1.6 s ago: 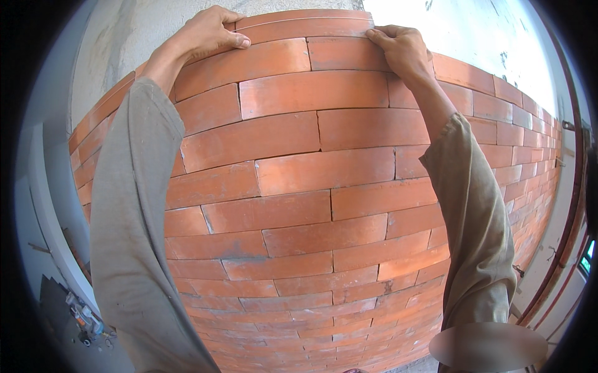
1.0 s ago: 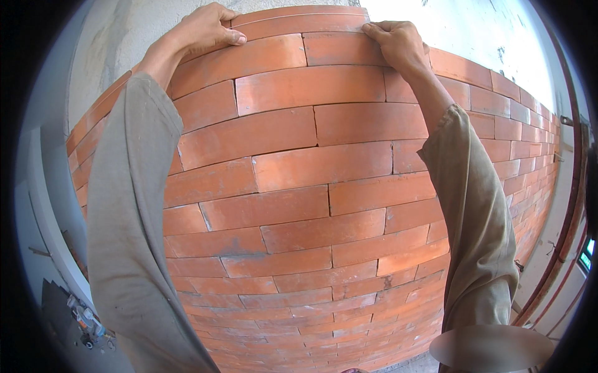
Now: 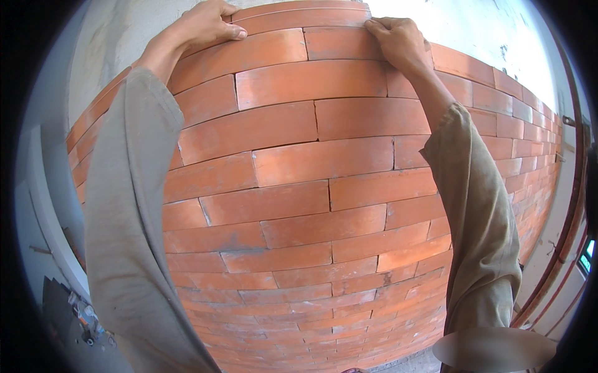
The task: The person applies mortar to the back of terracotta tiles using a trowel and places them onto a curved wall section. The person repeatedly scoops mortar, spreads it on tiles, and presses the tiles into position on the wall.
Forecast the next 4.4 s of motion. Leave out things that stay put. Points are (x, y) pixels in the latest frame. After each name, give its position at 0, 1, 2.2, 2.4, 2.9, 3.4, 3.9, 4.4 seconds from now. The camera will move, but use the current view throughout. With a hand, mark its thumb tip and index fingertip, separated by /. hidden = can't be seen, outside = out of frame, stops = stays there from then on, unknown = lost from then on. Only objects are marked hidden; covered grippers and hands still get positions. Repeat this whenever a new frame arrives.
left hand: (239, 32)/(234, 23) (242, 31)/(234, 21) (239, 59)/(235, 39) (237, 58)/(233, 38) (238, 57)/(234, 37) (291, 254)/(293, 237) outside outside
right hand: (367, 21)/(370, 24) (373, 24)/(376, 24) (382, 41)/(384, 26) (380, 41)/(380, 27) (379, 42)/(380, 27) (398, 215)/(392, 195) outside/(364, 372) outside

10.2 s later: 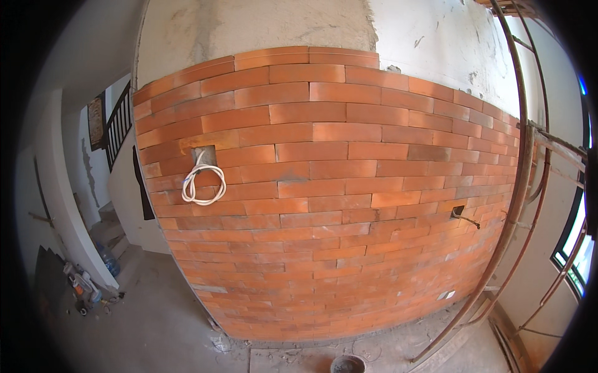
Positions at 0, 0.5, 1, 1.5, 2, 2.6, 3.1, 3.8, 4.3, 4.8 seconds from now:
left hand: (305, 368)/(300, 367) (300, 369)/(294, 367) (296, 372)/(290, 371) outside/(289, 371) (294, 369)/(287, 369) outside outside outside (499, 316)/(500, 302) unknown
right hand: outside (356, 371)/(360, 368) (353, 368)/(357, 365) (347, 364)/(352, 361) (348, 368)/(352, 366) outside outside outside outside outside

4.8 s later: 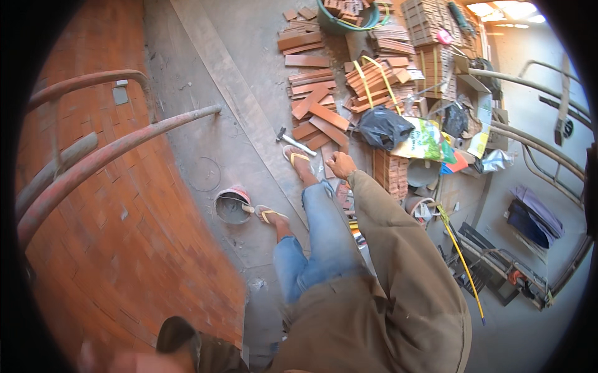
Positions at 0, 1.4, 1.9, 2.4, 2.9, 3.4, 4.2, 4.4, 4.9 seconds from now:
terracotta tile: hidden (230, 216) (179, 349) outside outside hidden hidden hidden hidden
right hand: (318, 160)/(324, 158) (271, 239)/(259, 221) (187, 319)/(154, 332) outside/(143, 368) outside unknown

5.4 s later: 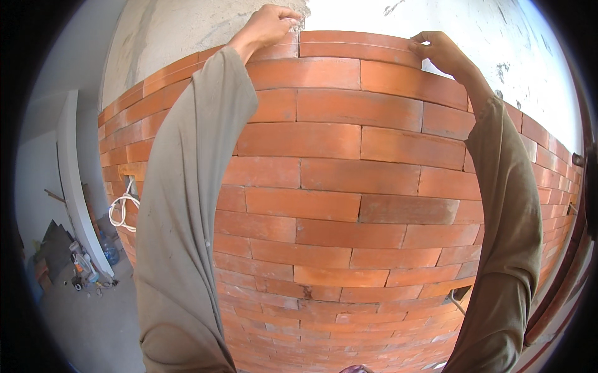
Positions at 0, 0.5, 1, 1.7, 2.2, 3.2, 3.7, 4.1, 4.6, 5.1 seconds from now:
terracotta tile: (362, 46) (364, 46) (362, 46) (363, 47) (363, 45) (330, 36) outside outside hidden outside
left hand: (295, 22)/(297, 19) (294, 72)/(298, 58) (293, 76)/(299, 57) (299, 74)/(299, 57) (300, 76)/(299, 57) (269, 216)/(267, 196) outside outside unknown
right hand: (411, 44)/(413, 44) (411, 45)/(413, 45) (410, 46)/(411, 46) (407, 48)/(406, 45) (402, 45)/(402, 48) (413, 49)/(413, 27) outside outside outside outside

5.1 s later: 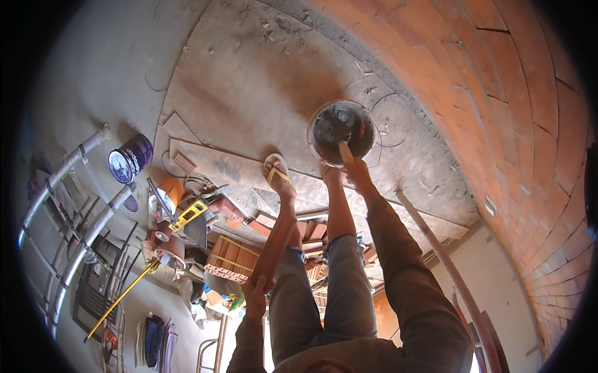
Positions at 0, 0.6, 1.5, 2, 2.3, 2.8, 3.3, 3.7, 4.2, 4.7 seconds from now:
terracotta tile: (273, 247) (267, 244) (273, 233) (269, 236) (273, 231) (279, 217) (280, 212) (284, 211) (283, 205) (291, 167)
wooden-handled trowel: (344, 148) (338, 152) (361, 141) (348, 142) (344, 148) (340, 152) (340, 157) (346, 148) (336, 156) (341, 169)
left hand: (262, 276)/(264, 272) (260, 266)/(263, 265) (266, 257)/(270, 257) (267, 254)/(263, 251) (266, 252)/(261, 247) (271, 240)/(270, 234) (272, 232)/(272, 228) (273, 232)/(273, 229) (273, 227)/(275, 224) (288, 193)/(283, 186)
right hand: (342, 161)/(342, 161) (338, 165)/(341, 154) (360, 154)/(365, 148) (356, 155)/(357, 155) (351, 159)/(350, 158) (346, 162)/(345, 157) (354, 167)/(353, 166) (347, 160)/(348, 155) (340, 167)/(338, 164) (347, 190)/(343, 184)

